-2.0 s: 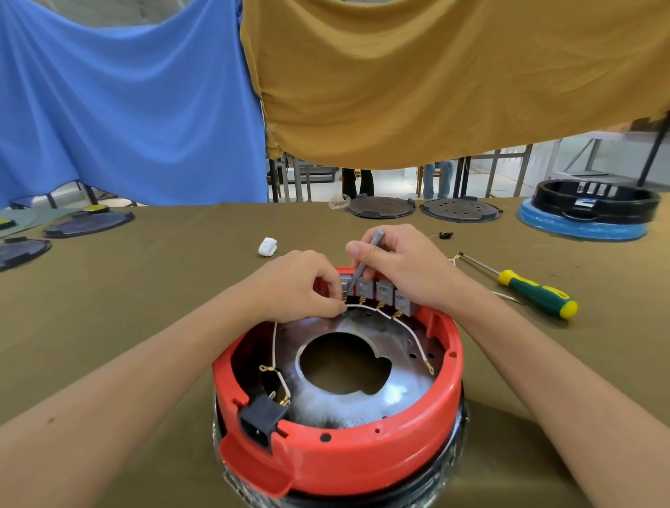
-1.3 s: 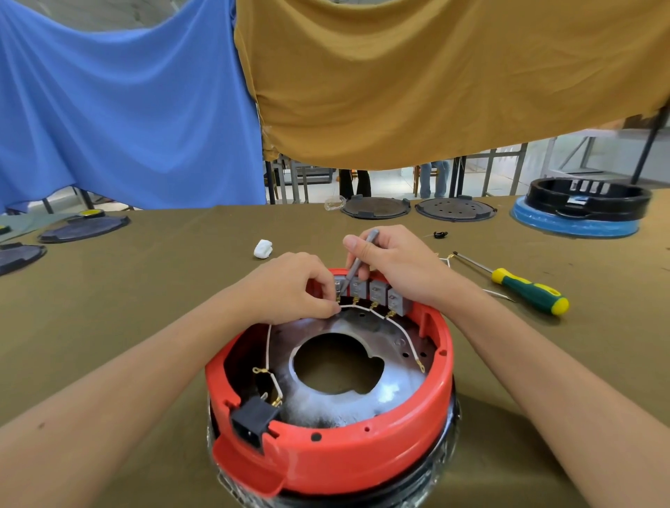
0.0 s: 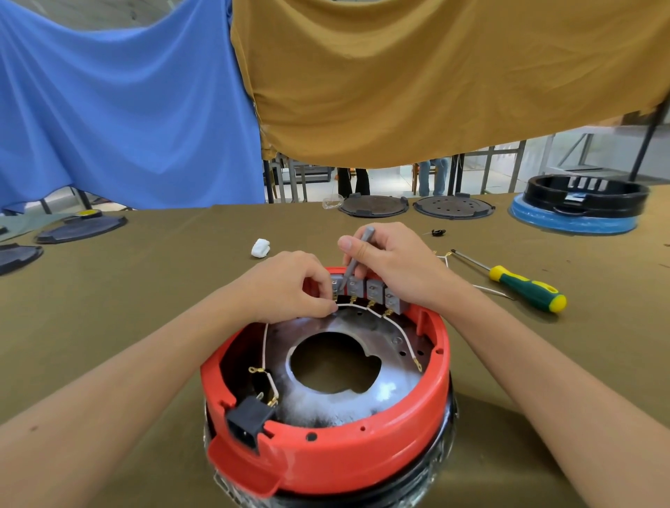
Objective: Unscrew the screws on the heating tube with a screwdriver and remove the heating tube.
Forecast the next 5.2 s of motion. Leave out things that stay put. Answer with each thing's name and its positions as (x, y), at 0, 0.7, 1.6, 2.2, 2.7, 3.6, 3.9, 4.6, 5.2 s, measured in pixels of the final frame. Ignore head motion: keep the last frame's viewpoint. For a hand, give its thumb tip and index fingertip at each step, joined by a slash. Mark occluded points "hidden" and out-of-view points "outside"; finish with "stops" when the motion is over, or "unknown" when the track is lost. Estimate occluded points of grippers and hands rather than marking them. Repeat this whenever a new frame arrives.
grey metal screwdriver bit: (356, 259) (356, 260) (358, 259) (377, 247) (369, 260) stops
left hand: (339, 306)/(329, 310) (339, 306)/(330, 310) (334, 305)/(324, 310) (327, 278)/(342, 264) (343, 306)/(343, 295) (352, 308)/(346, 311) stops
right hand: (338, 236)/(347, 261) (340, 236)/(348, 263) (342, 230)/(348, 263) (358, 221)/(368, 254) (348, 248)/(360, 267) (351, 239)/(361, 268) stops

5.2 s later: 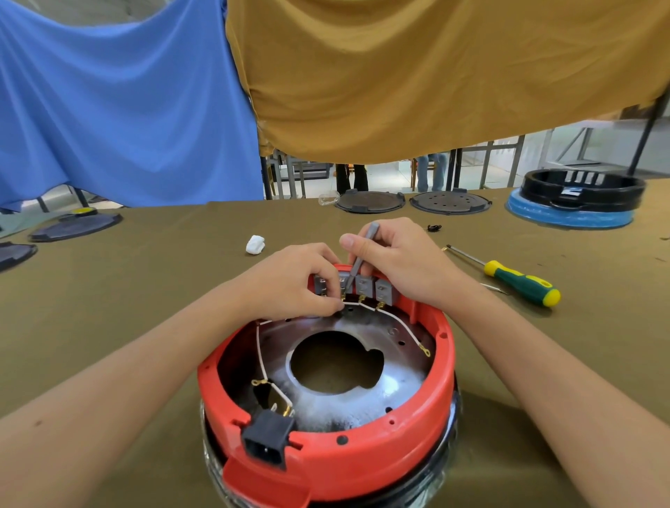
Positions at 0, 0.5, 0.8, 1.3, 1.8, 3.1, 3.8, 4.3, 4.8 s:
grey metal screwdriver bit: (360, 258) (361, 257) (361, 258) (361, 262) (361, 263) (370, 248) (361, 260) stops
left hand: (344, 304)/(338, 308) (344, 305)/(337, 308) (343, 305)/(337, 309) (343, 306)/(337, 309) (343, 306)/(337, 309) (327, 302)/(316, 302) (340, 305)/(336, 304) stops
right hand: (341, 233)/(353, 261) (345, 229)/(352, 262) (343, 230)/(352, 261) (346, 231)/(351, 266) (344, 232)/(351, 266) (349, 227)/(360, 253) (336, 255)/(348, 269) (335, 259)/(346, 270) (338, 249)/(352, 269)

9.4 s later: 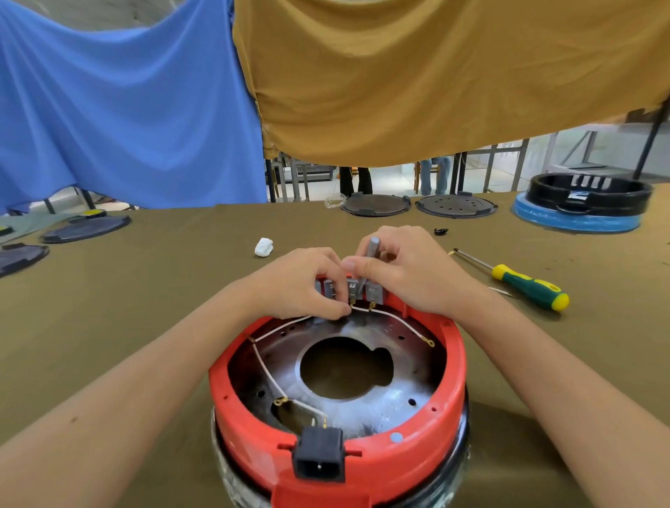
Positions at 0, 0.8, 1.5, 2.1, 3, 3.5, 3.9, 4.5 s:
round red cooker housing: (338, 389) (338, 389) (338, 389) (338, 389) (329, 373) stops
left hand: (349, 308)/(347, 310) (349, 309)/(347, 310) (350, 309)/(348, 312) (351, 309)/(349, 311) (340, 294)/(334, 280) (342, 298)/(345, 300) stops
right hand: (342, 259)/(357, 274) (351, 239)/(360, 269) (352, 241)/(361, 271) (346, 252)/(359, 274) (357, 243)/(366, 264) (350, 258)/(357, 272) (342, 246)/(358, 266) (347, 248)/(359, 267)

